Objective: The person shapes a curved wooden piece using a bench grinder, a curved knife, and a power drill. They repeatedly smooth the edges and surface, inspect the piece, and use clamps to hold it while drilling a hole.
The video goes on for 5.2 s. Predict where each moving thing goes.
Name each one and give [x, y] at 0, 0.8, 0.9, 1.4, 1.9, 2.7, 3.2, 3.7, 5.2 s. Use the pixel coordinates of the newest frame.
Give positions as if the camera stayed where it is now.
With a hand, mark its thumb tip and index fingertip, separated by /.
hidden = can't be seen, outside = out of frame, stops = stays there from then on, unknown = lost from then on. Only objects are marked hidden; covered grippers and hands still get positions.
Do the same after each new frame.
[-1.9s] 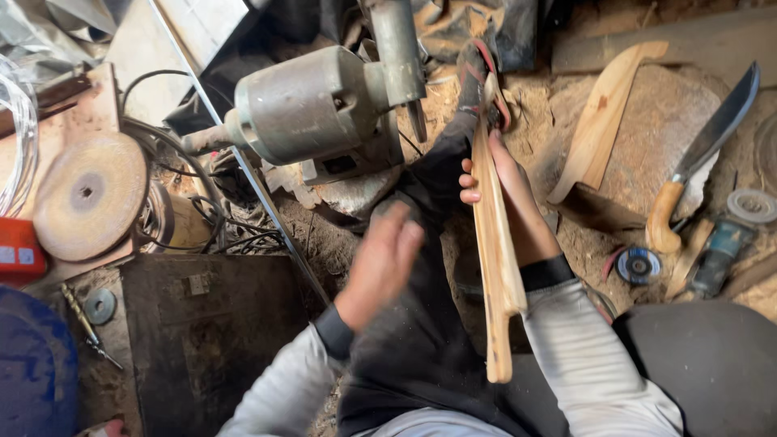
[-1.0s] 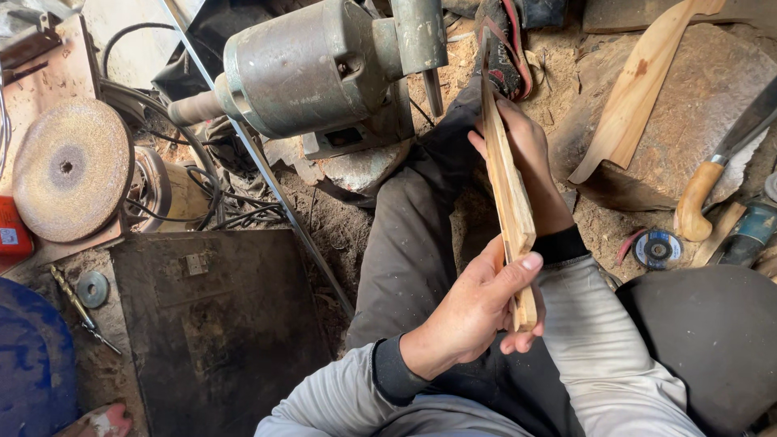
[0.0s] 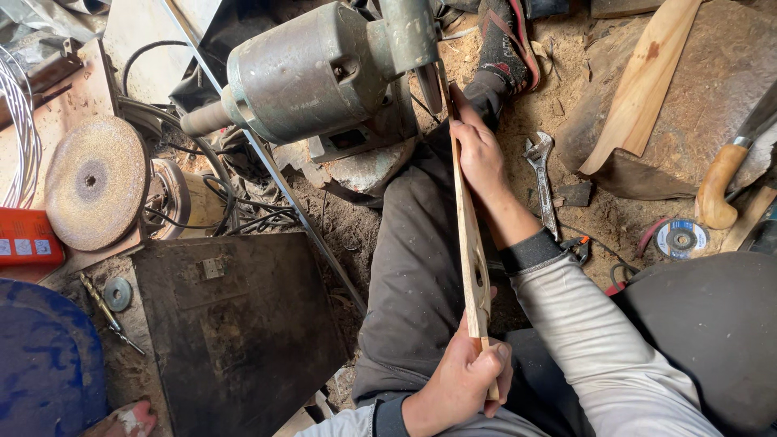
hollowed curved wooden sheath half: [466, 231] [465, 231] [465, 231] [464, 219] [462, 202] [456, 162] [449, 121] [448, 112] [450, 118]
left hand: [499, 355]/[488, 285] [500, 357]/[488, 285] [499, 358]/[488, 283] [498, 346]/[483, 273] [498, 324]/[483, 258] [488, 269]/[478, 213] [476, 222]/[470, 174] [466, 161]/[469, 132] [475, 191]/[477, 164]
right hand: [458, 123]/[446, 98] [456, 125]/[447, 95] [456, 124]/[446, 94] [454, 119]/[438, 113] [457, 105]/[445, 74] [453, 78]/[441, 44] [440, 43]/[425, 19] outside [452, 46]/[439, 31]

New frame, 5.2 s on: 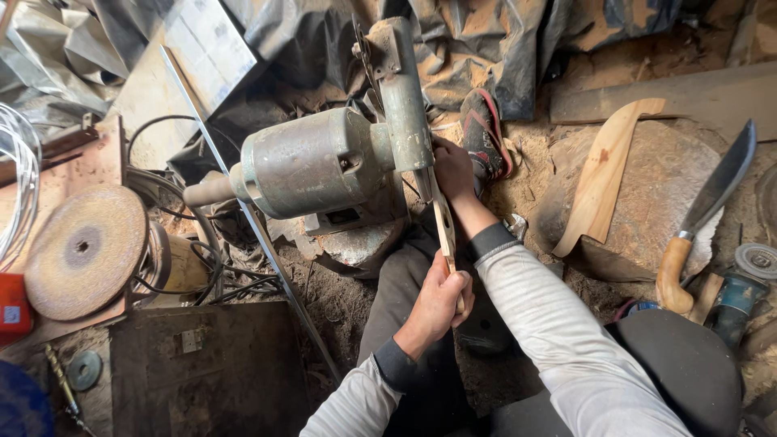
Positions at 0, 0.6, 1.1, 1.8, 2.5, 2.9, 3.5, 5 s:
hollowed curved wooden sheath half: [439, 206] [445, 248] [448, 282] [529, 327] [588, 324] [583, 285] [668, 281] [618, 339]
left hand: [464, 275]/[466, 250] [479, 363]/[482, 328] [487, 410]/[490, 374] outside/[517, 425] [514, 319]/[564, 324] [563, 351]/[607, 303] [561, 413]/[567, 403] [617, 382]/outside
right hand: [440, 146]/[430, 132] [449, 191]/[437, 171] [450, 221]/[440, 204] [578, 277]/[566, 254] [630, 392]/[648, 385] outside/[737, 421] [667, 315]/[626, 273] [617, 271]/[614, 231]

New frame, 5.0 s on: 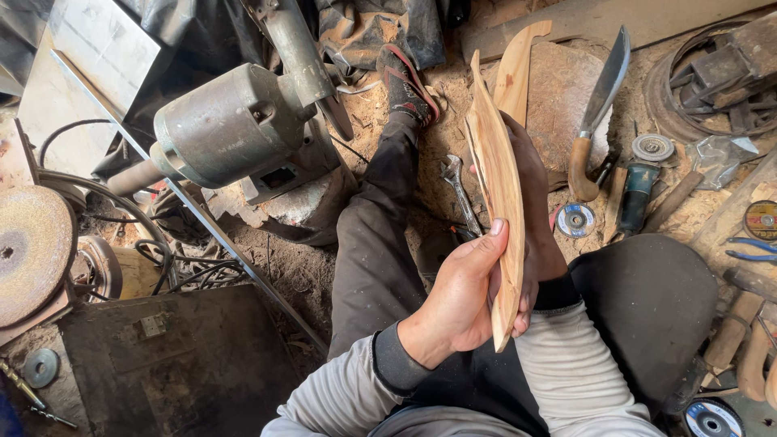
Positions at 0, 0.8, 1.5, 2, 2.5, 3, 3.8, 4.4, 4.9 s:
hollowed curved wooden sheath half: [499, 194] [388, 156] [353, 132] [350, 121] [353, 129] [367, 161] [556, 78] [406, 92] [381, 118]
left hand: [495, 219]/[521, 258] [394, 216]/[425, 215] [367, 190]/[388, 179] [358, 170]/[380, 161] [350, 157]/[370, 147] [346, 143]/[358, 129] [459, 165]/[432, 114] [406, 123]/[428, 127] [419, 206]/[424, 202]
right hand: [494, 143]/[490, 114] [380, 96]/[372, 92] [342, 78]/[330, 83] [340, 71]/[330, 79] [341, 74]/[338, 84] [343, 78]/[349, 92] [467, 125]/[461, 124] [428, 145]/[421, 122] [396, 133]/[389, 120]

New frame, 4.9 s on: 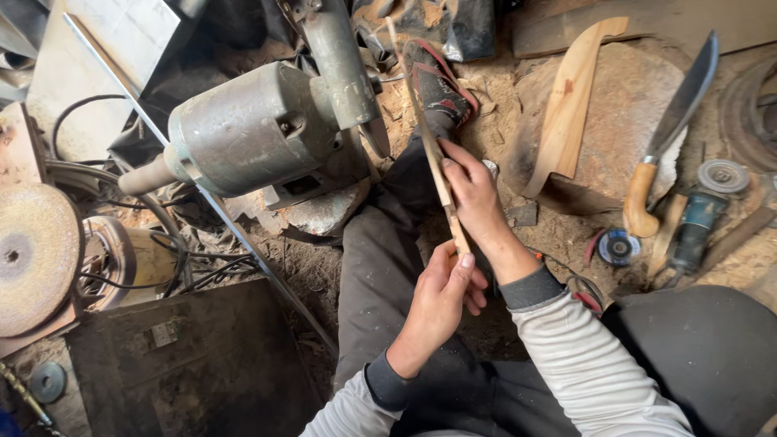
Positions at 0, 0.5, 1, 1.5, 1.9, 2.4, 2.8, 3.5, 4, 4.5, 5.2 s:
hollowed curved wooden sheath half: [429, 143] [393, 136] [392, 130] [386, 114] [381, 96] [383, 112] [488, 135] [545, 164] [462, 163] [399, 157] [441, 99]
left hand: [465, 256]/[469, 245] [433, 257]/[441, 245] [430, 245]/[435, 232] [421, 214]/[429, 205] [411, 184]/[421, 179] [418, 212]/[428, 203] [498, 291]/[480, 258] [547, 352]/[522, 309] [492, 316]/[494, 291] [437, 282]/[446, 268] [338, 206]/[326, 184]
right hand: [444, 161]/[435, 142] [412, 166]/[406, 146] [410, 157]/[403, 136] [401, 129]/[396, 112] [392, 108]/[388, 93] [399, 131]/[395, 114] [507, 185]/[488, 174] [575, 253]/[530, 214] [482, 199]/[473, 170] [418, 184]/[413, 164] [446, 96]/[435, 81]

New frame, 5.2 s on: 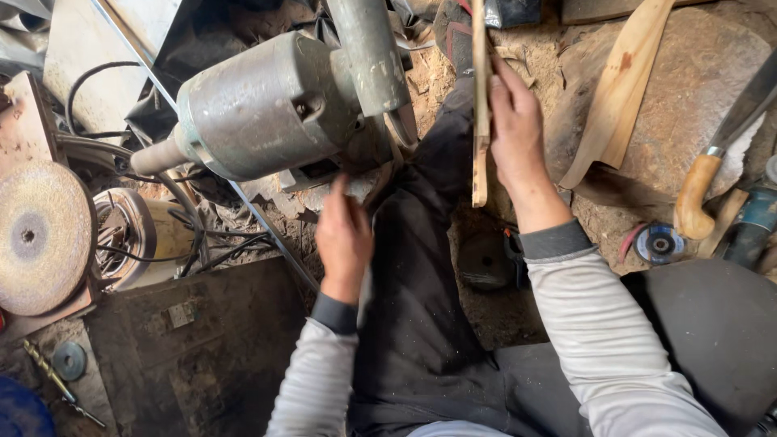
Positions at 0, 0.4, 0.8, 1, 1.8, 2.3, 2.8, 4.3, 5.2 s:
hollowed curved wooden sheath half: [481, 79] [605, 81] [669, 156] [667, 166] [610, 267] [618, 245] [603, 240] [586, 247] [582, 167]
left hand: [357, 197]/[345, 173] [329, 195]/[327, 161] [330, 195]/[323, 163] [329, 196]/[323, 163] [337, 201]/[333, 170] [342, 194]/[334, 164] [330, 193]/[327, 167] [327, 187]/[321, 165] [598, 135]/[596, 136]
right hand: [488, 76]/[475, 57] [646, 76]/[621, 49] [734, 180]/[693, 143] [707, 230]/[665, 188] [654, 316]/[628, 272] [662, 283]/[629, 247] [658, 285]/[627, 256] [630, 285]/[609, 247] [640, 205]/[638, 179]

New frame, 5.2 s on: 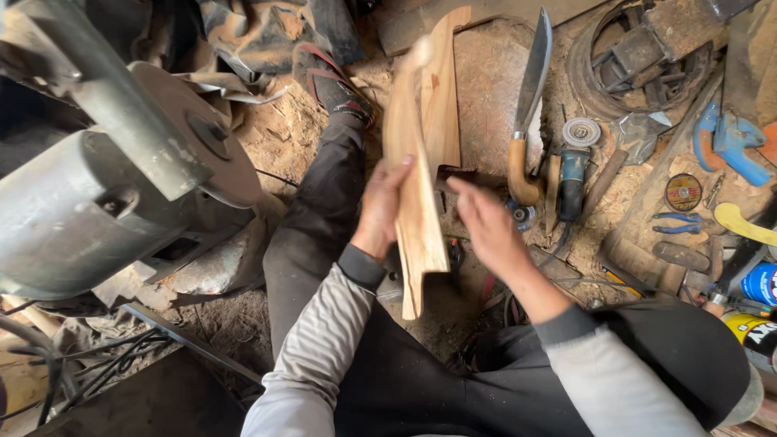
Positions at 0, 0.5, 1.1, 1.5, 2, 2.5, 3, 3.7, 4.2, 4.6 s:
hollowed curved wooden sheath half: [413, 182] [374, 168] [383, 168] [387, 171] [393, 176] [381, 153] [382, 154] [384, 157] [385, 161] [384, 163]
flat curved wooden sheath half with a knot: [442, 95] [449, 98] [448, 107] [393, 168] [397, 168] [394, 153] [398, 154] [403, 154] stops
left hand: [411, 154]/[415, 153] [341, 140]/[379, 141] [345, 142]/[388, 143] [380, 154]/[398, 152] [404, 158]/[375, 151] [376, 147]/[397, 156] [396, 161]/[412, 168] [402, 175]/[420, 168] [391, 138]/[396, 116] [388, 142]/[396, 126]
right hand: [461, 202]/[456, 180] [434, 145]/[470, 106] [442, 193]/[469, 139] [407, 262]/[432, 202] [411, 262]/[443, 204] [408, 260]/[419, 233] [413, 246]/[423, 203] [428, 229]/[431, 198] [428, 232]/[426, 205] [427, 235]/[425, 208]

